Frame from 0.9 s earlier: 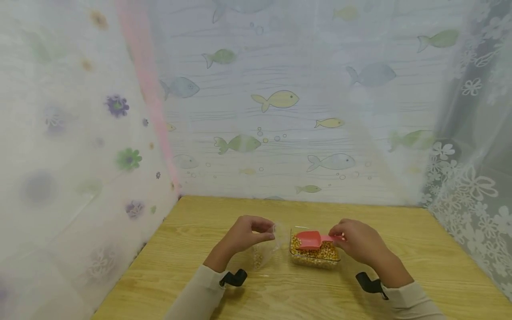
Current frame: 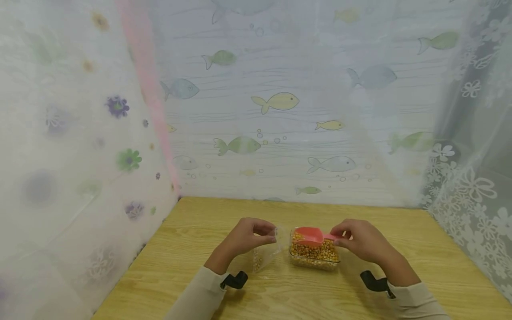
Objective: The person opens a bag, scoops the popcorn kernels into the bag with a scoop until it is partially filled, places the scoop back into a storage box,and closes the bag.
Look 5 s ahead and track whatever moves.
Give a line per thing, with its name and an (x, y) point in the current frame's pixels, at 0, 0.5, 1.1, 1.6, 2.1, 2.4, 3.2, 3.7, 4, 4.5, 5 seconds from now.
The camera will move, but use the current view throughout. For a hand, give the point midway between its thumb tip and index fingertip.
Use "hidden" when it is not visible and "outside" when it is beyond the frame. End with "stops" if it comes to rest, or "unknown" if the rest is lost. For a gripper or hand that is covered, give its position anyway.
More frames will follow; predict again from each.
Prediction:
pink plastic scoop: (313, 236) (305, 237) (300, 237) (299, 236) (298, 237) (299, 237) (305, 239) (306, 241) (306, 242) (320, 237) (335, 236)
right hand: (328, 239) (322, 238) (316, 235) (313, 232) (311, 233) (313, 233) (320, 236) (320, 243) (323, 243) (334, 235) (344, 234)

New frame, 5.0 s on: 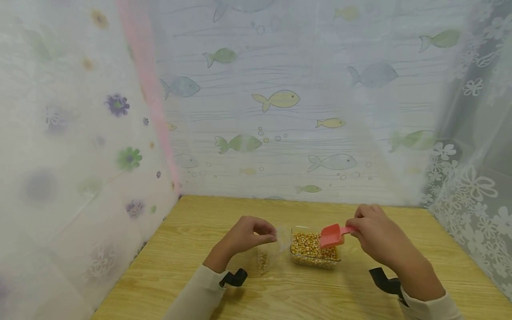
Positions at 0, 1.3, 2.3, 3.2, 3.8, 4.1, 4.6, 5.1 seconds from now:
pink plastic scoop: (335, 235) (336, 240) (322, 244) (317, 240) (319, 239) (320, 240) (324, 238) (321, 233)
right hand: (345, 233) (347, 242) (335, 249) (322, 241) (334, 233) (336, 233) (341, 232) (340, 227)

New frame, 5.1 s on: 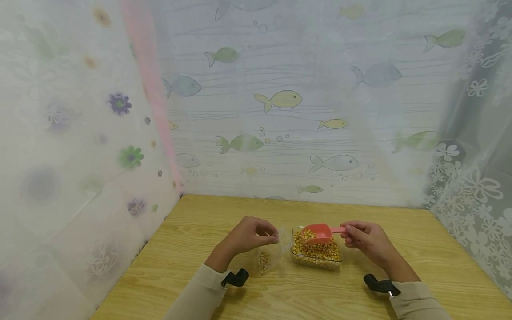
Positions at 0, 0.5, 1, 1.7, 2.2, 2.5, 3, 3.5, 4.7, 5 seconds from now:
pink plastic scoop: (322, 233) (313, 232) (301, 233) (295, 231) (294, 231) (294, 230) (298, 227) (319, 230) (326, 242) (321, 241)
right hand: (341, 227) (333, 226) (319, 225) (310, 222) (307, 225) (305, 225) (314, 221) (340, 224) (345, 231) (340, 234)

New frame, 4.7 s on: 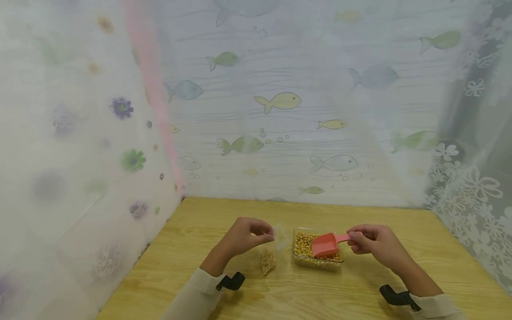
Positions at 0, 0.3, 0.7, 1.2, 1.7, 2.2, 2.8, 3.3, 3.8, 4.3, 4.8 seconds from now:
pink plastic scoop: (329, 244) (324, 243) (320, 243) (319, 244) (317, 241) (317, 243) (317, 243) (319, 237) (320, 233) (308, 238) (305, 240)
left hand: (272, 236) (272, 236) (272, 237) (273, 237) (273, 237) (273, 238) (274, 239) (274, 239) (276, 241) (279, 244) (280, 244)
right hand: (347, 233) (342, 236) (339, 237) (337, 238) (335, 236) (334, 237) (335, 237) (338, 235) (341, 229) (329, 231) (324, 234)

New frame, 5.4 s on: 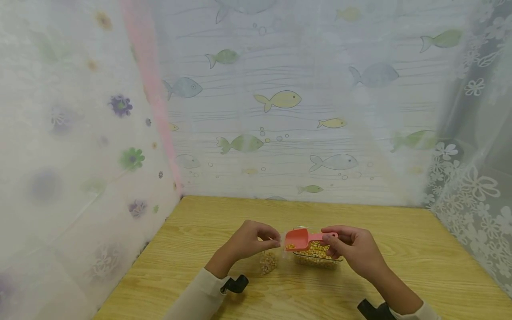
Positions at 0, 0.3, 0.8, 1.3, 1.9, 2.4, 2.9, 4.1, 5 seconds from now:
pink plastic scoop: (302, 238) (302, 238) (301, 238) (300, 239) (307, 229) (312, 234) (316, 239) (344, 235) (330, 236)
right hand: (320, 234) (320, 233) (317, 236) (315, 239) (329, 226) (332, 228) (333, 232) (354, 228) (344, 229)

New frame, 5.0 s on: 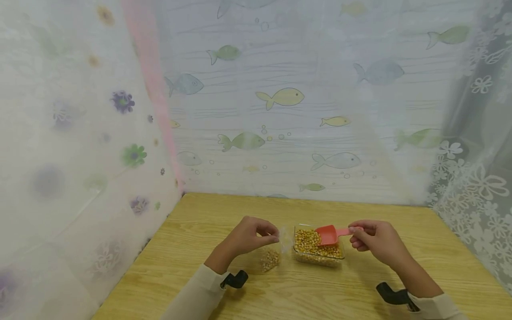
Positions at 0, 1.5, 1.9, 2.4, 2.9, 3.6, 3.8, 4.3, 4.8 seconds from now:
pink plastic scoop: (331, 235) (322, 240) (325, 239) (325, 236) (320, 233) (307, 235) (303, 236) stops
right hand: (346, 228) (338, 232) (343, 232) (343, 231) (339, 229) (327, 229) (323, 231) (319, 231) (319, 232)

